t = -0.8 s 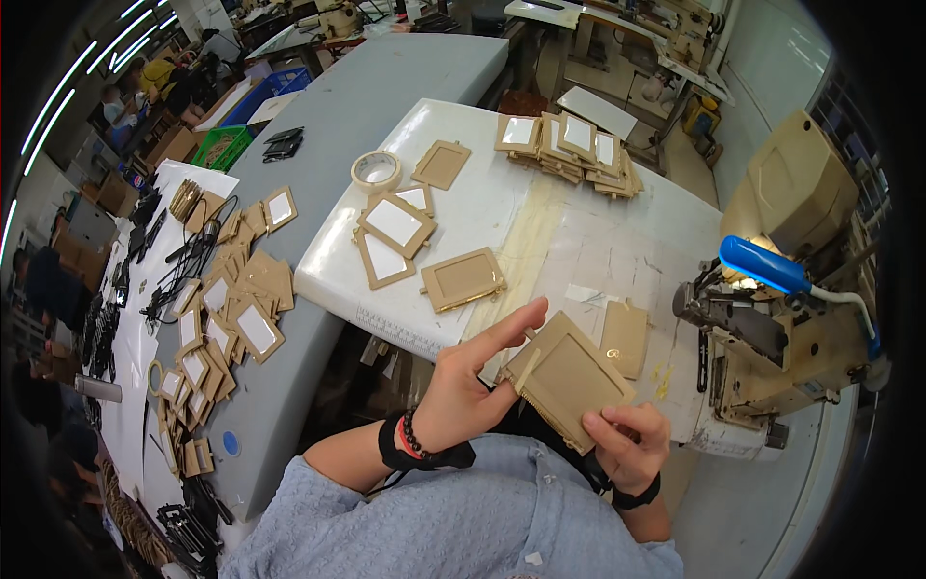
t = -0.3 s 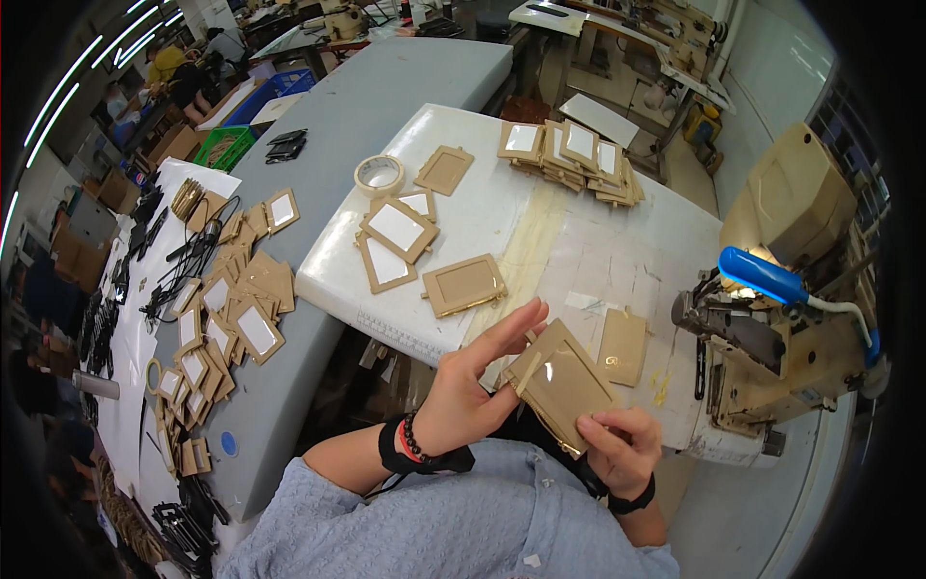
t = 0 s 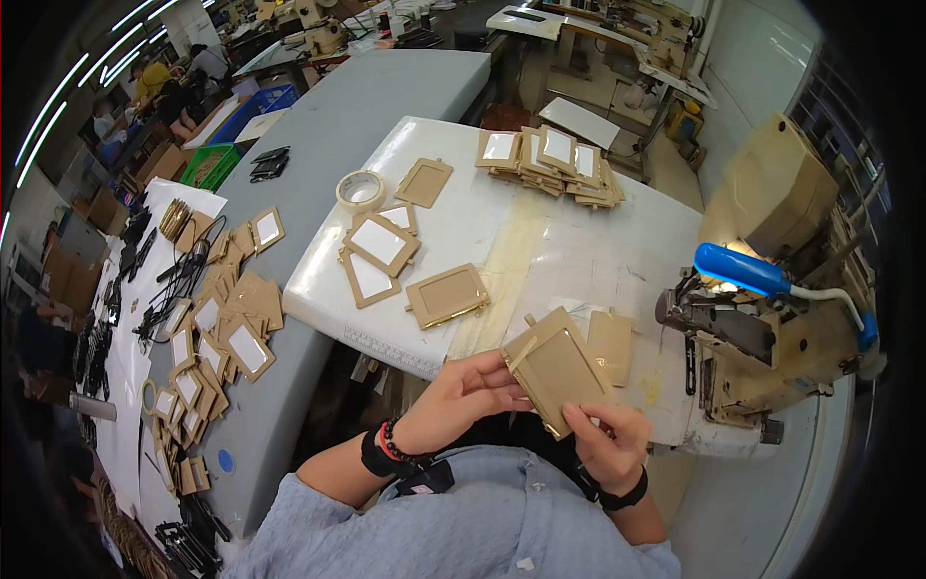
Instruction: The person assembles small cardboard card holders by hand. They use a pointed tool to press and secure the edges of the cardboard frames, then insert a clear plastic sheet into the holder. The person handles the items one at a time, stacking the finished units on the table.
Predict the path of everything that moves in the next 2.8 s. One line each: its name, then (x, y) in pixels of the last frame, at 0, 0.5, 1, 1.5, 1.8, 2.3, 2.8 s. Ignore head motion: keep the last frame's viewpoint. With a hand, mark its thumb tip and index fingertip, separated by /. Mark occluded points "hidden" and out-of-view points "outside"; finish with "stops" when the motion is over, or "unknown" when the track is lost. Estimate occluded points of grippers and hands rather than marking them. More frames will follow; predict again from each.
tan card holder with clear window: (558, 371) (568, 374) (600, 397) (547, 434) (576, 434) (620, 377) (619, 347)
small yellowish tape strip: (522, 353) (577, 376) (627, 396) (647, 384) (645, 386) hidden hidden
left hand: (515, 393)/(537, 348) (559, 381)/(559, 352) (594, 400)/(602, 378) (547, 410)/(552, 398) (599, 397)/(597, 396) (651, 341)/(645, 345) (652, 315)/(645, 315)
right hand: (577, 425)/(569, 410) (582, 353)/(596, 343) (610, 402)/(622, 394) (644, 384)/(653, 369) (672, 384)/(684, 375) (640, 342)/(639, 332) (626, 364)/(617, 366)

